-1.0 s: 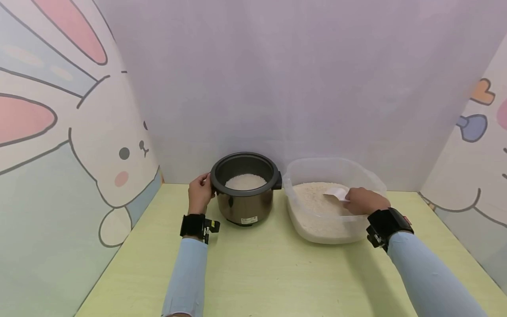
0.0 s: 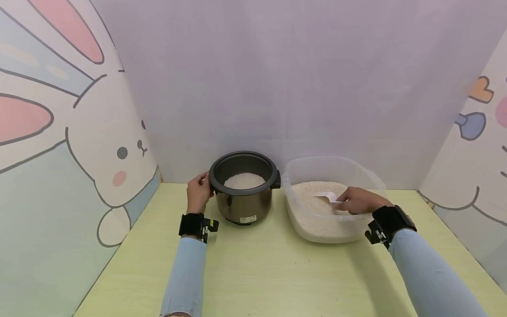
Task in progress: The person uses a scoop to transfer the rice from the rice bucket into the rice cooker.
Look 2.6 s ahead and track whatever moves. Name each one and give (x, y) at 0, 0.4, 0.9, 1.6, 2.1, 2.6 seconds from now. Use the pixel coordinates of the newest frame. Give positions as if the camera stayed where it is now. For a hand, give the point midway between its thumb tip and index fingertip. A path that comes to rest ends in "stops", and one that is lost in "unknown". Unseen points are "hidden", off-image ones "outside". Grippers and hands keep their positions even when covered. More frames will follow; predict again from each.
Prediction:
white plastic rice scoop: (327, 198) (324, 201) (320, 200) (317, 197) (317, 185) (310, 167)
right hand: (336, 207) (334, 208) (331, 205) (332, 202) (333, 192) (324, 175)

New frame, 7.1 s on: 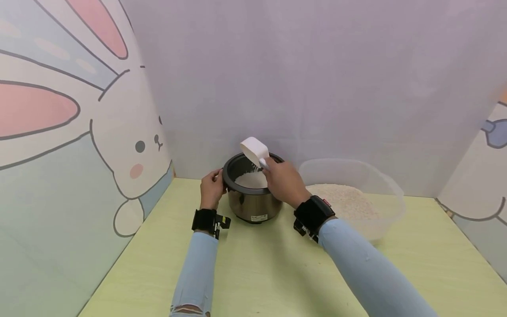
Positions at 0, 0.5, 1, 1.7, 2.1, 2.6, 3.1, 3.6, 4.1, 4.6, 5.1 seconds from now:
white plastic rice scoop: (256, 151) (253, 161) (258, 158) (305, 153) (327, 164) (338, 179) (338, 192) (333, 196) (329, 199) stops
right hand: (267, 168) (267, 176) (272, 175) (317, 172) (338, 182) (347, 195) (347, 205) (345, 207) (343, 208) stops

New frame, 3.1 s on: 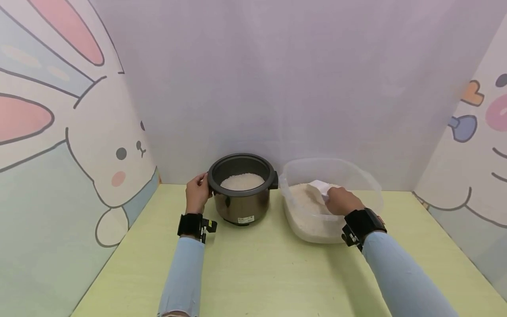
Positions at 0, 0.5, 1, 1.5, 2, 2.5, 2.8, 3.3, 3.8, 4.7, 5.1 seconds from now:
white plastic rice scoop: (321, 190) (316, 194) (313, 197) (312, 198) (310, 199) (307, 198) (304, 196) (304, 192) (302, 190) (304, 181) (306, 177)
right hand: (330, 203) (328, 204) (326, 206) (326, 206) (325, 208) (318, 207) (316, 203) (318, 199) (319, 198) (320, 190) (321, 187)

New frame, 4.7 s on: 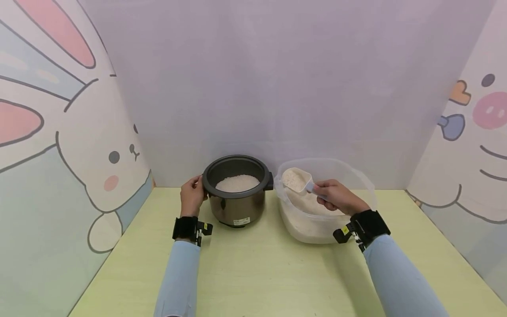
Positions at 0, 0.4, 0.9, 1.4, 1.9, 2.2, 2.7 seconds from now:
white plastic rice scoop: (299, 181) (301, 177) (308, 169) (309, 154) (280, 146) (269, 149) (258, 149)
right hand: (315, 190) (316, 187) (322, 179) (317, 162) (291, 158) (278, 163) (267, 163)

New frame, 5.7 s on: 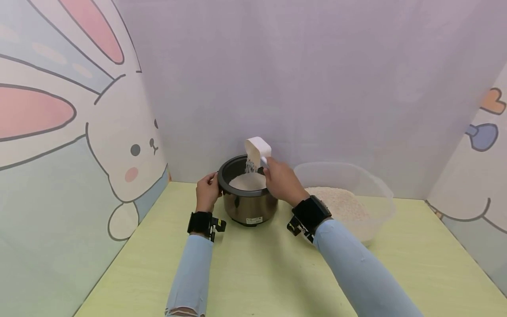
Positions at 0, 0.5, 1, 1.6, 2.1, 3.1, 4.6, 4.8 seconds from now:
white plastic rice scoop: (258, 151) (261, 157) (269, 157) (268, 159) (269, 157) (328, 174) (318, 199) (316, 201)
right hand: (267, 168) (271, 170) (279, 173) (282, 175) (282, 173) (334, 191) (329, 211) (328, 210)

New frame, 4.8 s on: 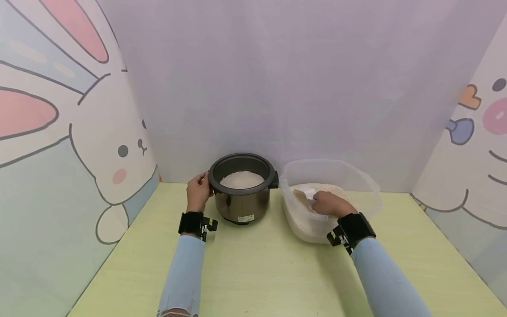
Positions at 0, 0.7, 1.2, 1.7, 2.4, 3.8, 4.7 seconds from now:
white plastic rice scoop: (306, 197) (302, 198) (302, 196) (300, 190) (304, 180) (299, 149) (272, 149)
right hand: (317, 206) (313, 208) (311, 204) (312, 197) (317, 189) (308, 163) (281, 163)

